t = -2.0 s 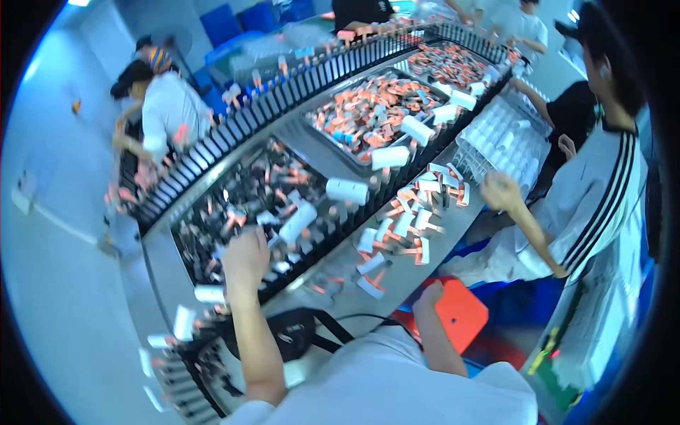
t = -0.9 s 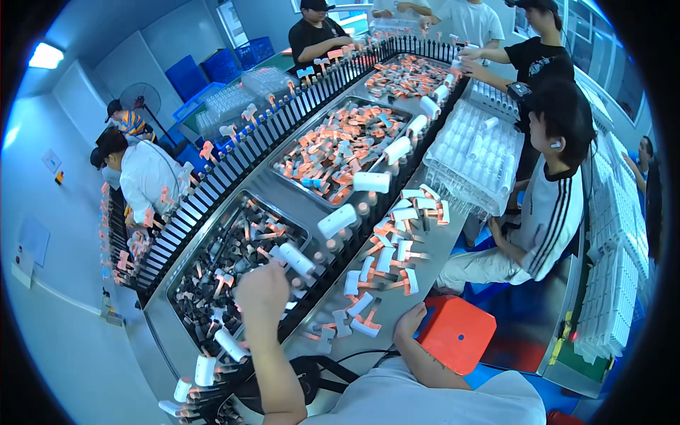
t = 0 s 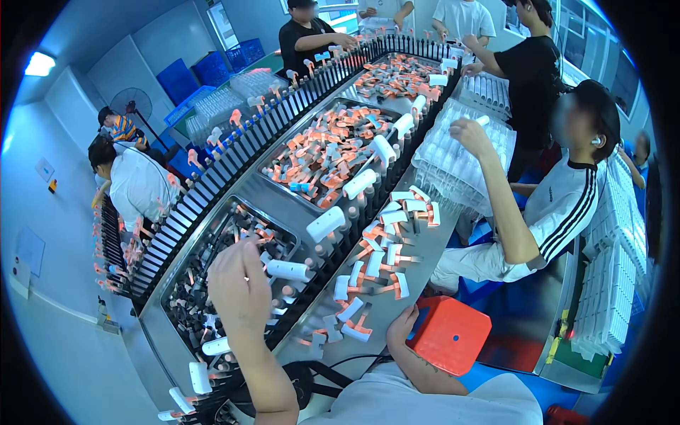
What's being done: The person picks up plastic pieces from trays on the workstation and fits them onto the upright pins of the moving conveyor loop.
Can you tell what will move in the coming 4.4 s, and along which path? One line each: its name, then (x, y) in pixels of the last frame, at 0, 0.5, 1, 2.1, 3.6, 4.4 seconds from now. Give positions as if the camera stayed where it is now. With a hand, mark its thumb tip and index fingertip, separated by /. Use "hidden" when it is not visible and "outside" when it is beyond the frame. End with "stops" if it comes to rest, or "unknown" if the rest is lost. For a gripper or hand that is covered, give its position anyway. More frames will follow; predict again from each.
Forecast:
left hand: (252, 247)/(260, 250) (282, 234)/(279, 253) (288, 239)/(285, 255) (219, 330)/(226, 336) (197, 347)/(203, 354) (189, 337)/(200, 349)
right hand: (411, 307)/(413, 303) (410, 306)/(412, 302) (410, 306)/(411, 302) (397, 330)/(389, 331) (386, 349)/(388, 350) (386, 352)/(384, 354)

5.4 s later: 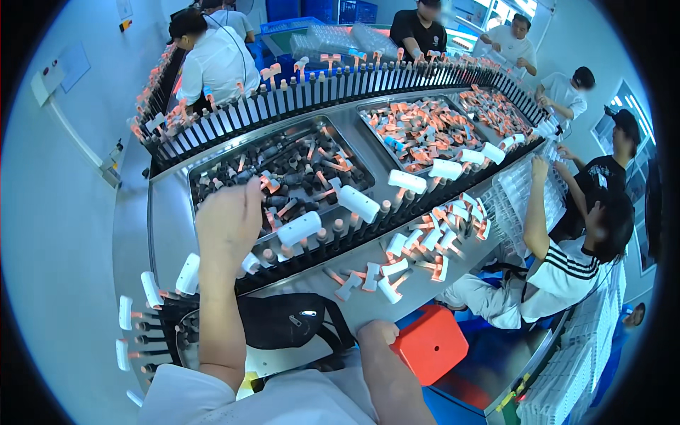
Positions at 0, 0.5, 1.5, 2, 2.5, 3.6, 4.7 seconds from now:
white toy mallet with orange handle: (389, 290) (389, 290) (389, 290) (389, 290) (389, 290) (389, 290) (276, 314)
left hand: (261, 185)/(257, 209) (294, 193)/(287, 216) (332, 206)/(320, 218) (323, 182)/(313, 201) (321, 171)/(324, 180) (350, 284)/(357, 279) (256, 312)/(278, 302)
right hand: (393, 332)/(384, 331) (393, 333)/(388, 335) (394, 332)/(387, 334) (397, 336)/(384, 333) (398, 340)/(383, 336) (399, 337)/(385, 333) (379, 340)/(383, 337)

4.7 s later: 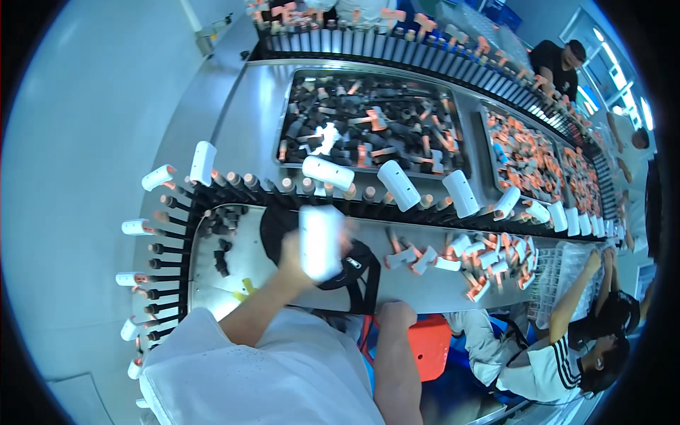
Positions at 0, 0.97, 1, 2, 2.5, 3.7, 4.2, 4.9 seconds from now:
left hand: (307, 229)/(334, 231) (180, 115)/(183, 131) (183, 111)/(188, 126) (258, 118)/(254, 131) (297, 121)/(292, 134) (373, 126)/(362, 135) (399, 110)/(393, 122) (418, 114)/(422, 116)
right hand: (383, 318)/(387, 318) (400, 308)/(398, 304) (399, 309)/(397, 305) (388, 301)/(386, 300) (381, 293)/(378, 293) (377, 297)/(374, 294) (378, 302)/(373, 293) (381, 304)/(374, 296)

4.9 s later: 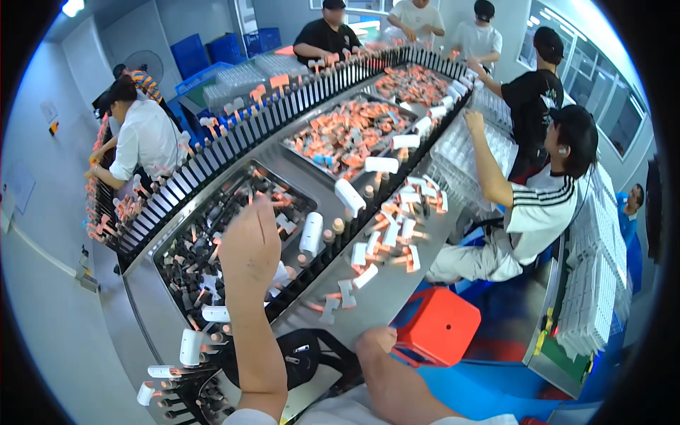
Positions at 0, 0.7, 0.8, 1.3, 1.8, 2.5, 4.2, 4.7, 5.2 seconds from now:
left hand: (265, 213)/(267, 209) (304, 212)/(296, 224) (301, 185)/(295, 195) (315, 163)/(303, 192) (314, 175)/(303, 196) (301, 164)/(296, 184) (317, 190)/(305, 200) unknown

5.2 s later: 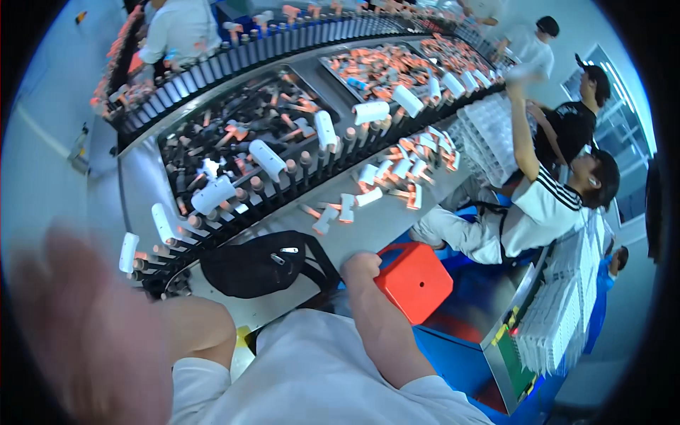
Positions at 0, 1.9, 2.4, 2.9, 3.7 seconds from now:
right hand: (376, 264)/(365, 263) (335, 221)/(345, 213) (162, 193)/(182, 186) (205, 145)/(235, 158) (234, 122)/(247, 142)

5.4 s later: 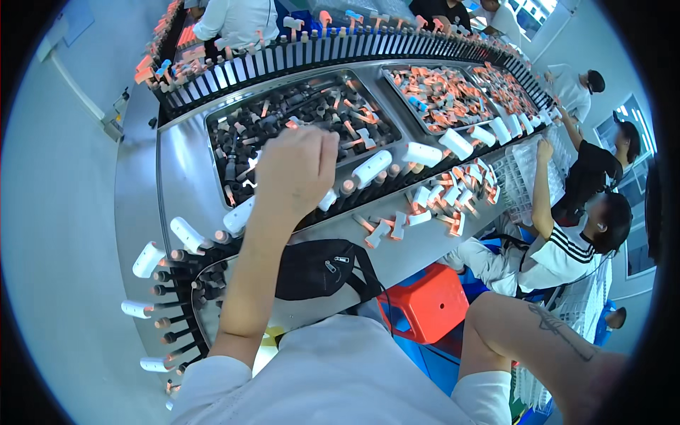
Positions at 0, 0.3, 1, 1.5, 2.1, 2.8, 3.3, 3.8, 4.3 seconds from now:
left hand: (333, 140)/(320, 146) (326, 144)/(320, 153) (288, 155)/(282, 155) (304, 149)/(297, 157) (311, 161)/(297, 180) (278, 161)/(278, 167) (260, 139)/(259, 126) (262, 164)/(258, 160) (256, 133)/(254, 155)

